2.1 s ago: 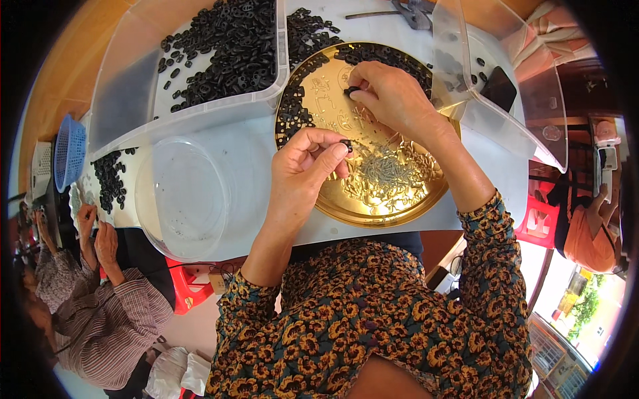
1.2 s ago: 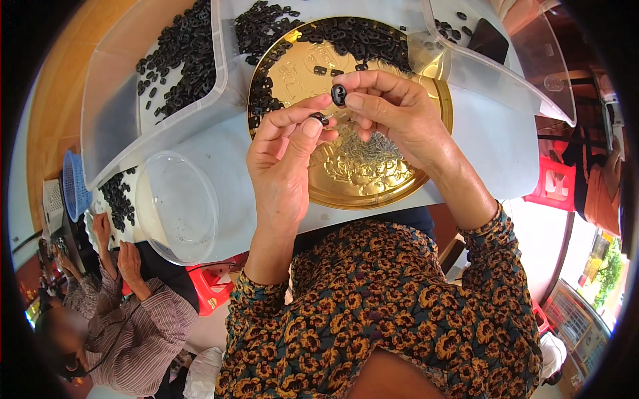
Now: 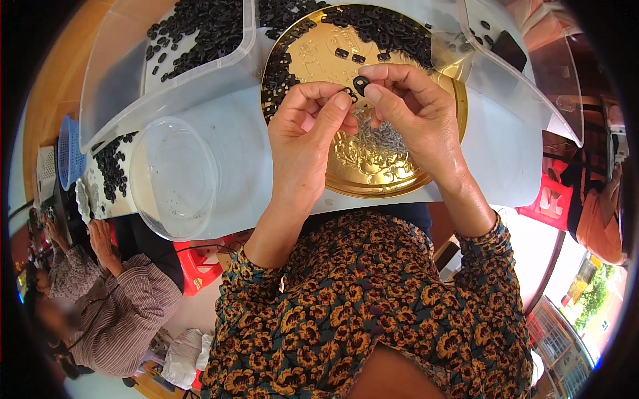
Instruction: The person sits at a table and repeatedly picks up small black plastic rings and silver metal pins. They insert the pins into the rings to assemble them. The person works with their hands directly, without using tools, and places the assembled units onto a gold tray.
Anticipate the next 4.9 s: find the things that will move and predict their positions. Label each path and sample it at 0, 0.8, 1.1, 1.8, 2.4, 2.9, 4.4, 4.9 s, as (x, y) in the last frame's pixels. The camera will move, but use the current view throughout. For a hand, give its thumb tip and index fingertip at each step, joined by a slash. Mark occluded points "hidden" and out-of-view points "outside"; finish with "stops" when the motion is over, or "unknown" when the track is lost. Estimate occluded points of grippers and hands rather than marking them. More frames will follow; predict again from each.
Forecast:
black oval plastic ring: (361, 85) (355, 94) (352, 87) (348, 121) (337, 117) (345, 110) hidden hidden
left hand: (343, 99)/(343, 91) (343, 102)/(342, 96) (342, 99)/(342, 90) (358, 136)/(355, 107) (347, 130)/(339, 100) (335, 120)/(335, 96) (328, 112)/(337, 99) (327, 101)/(329, 87)
right hand: (374, 91)/(364, 73) (365, 98)/(356, 84) (366, 93)/(355, 77) (368, 116)/(356, 64) (364, 122)/(358, 63) (374, 114)/(364, 73) (340, 42)/(343, 37) (351, 92)/(350, 99)

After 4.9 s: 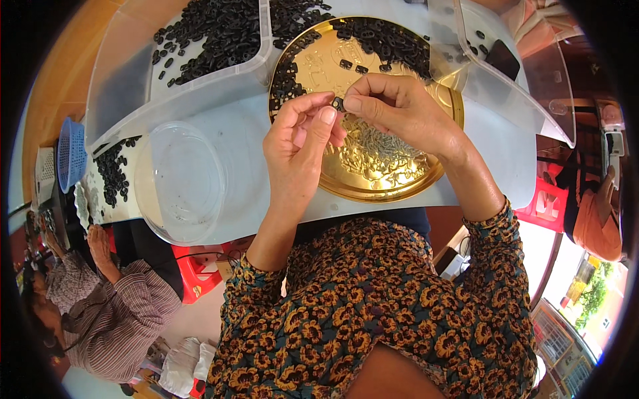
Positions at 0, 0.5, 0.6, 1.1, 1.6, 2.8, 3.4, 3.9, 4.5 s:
small black plastic insert: (338, 104) (350, 124) (356, 138) (364, 162) (356, 156) (329, 122) (342, 114) (347, 116) (352, 121)
left hand: (328, 111)/(331, 97) (347, 133)/(348, 123) (356, 144)/(359, 138) (358, 168)/(358, 149) (351, 162)/(352, 151) (320, 124)/(325, 115) (342, 118)/(341, 106) (344, 120)/(346, 108) (349, 123)/(349, 112)
right hand: (351, 102)/(350, 109) (361, 131)/(362, 122) (368, 142)/(367, 130) (375, 166)/(373, 159) (368, 163)/(369, 160) (373, 102)/(374, 96) (369, 113)/(361, 95) (367, 113)/(358, 93) (366, 118)/(357, 98)

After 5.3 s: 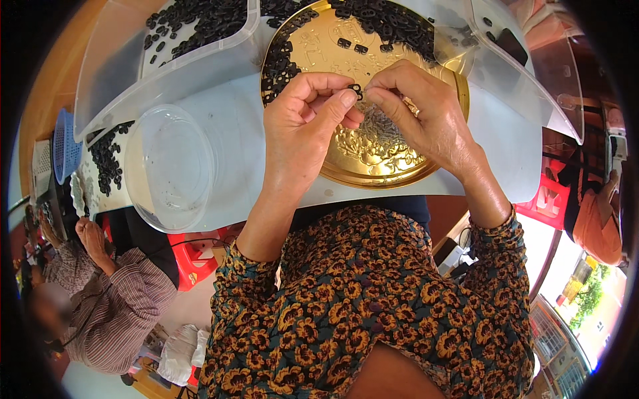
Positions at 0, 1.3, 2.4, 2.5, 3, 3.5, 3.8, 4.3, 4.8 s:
small black plastic insert: (355, 92) (344, 89) (356, 95) (358, 98) (359, 103) (363, 114) (354, 109) (340, 101) (344, 103)
left hand: (351, 94)/(351, 83) (340, 94)/(343, 91) (351, 99)/(352, 94) (354, 102)/(353, 97) (357, 105)/(357, 101) (363, 117)/(360, 113) (349, 112)/(349, 110) (334, 103)/(335, 99) (335, 104)/(339, 100)
right hand: (373, 99)/(380, 88) (377, 94)/(379, 89) (374, 98)/(379, 91) (373, 99)/(377, 95) (375, 106)/(383, 98) (376, 119)/(381, 118) (366, 118)/(370, 115) (360, 41)/(362, 39) (353, 30)/(355, 20)

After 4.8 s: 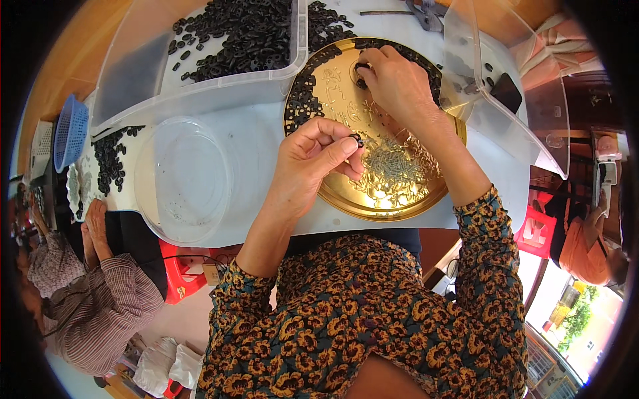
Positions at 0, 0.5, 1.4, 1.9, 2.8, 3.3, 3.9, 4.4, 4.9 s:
small black plastic insert: (356, 140) (353, 138) (352, 126) (357, 125) (360, 123) (360, 120) stops
black oval plastic ring: (362, 67) (369, 78) (377, 110) (378, 116) (381, 111) (378, 114) (375, 114) (368, 115) (366, 116)
left hand: (349, 140)/(351, 137) (347, 139)/(348, 136) (344, 130)/(349, 116) (351, 130)/(352, 115) (354, 126)/(358, 117) (354, 124)/(355, 118) stops
right hand: (367, 70)/(368, 61) (369, 77)/(369, 66) (394, 118)/(384, 103) (384, 128)/(379, 109) (392, 119)/(385, 103) (392, 121)/(385, 109) (386, 122)/(383, 108) (380, 124)/(379, 109) (377, 124)/(375, 111)

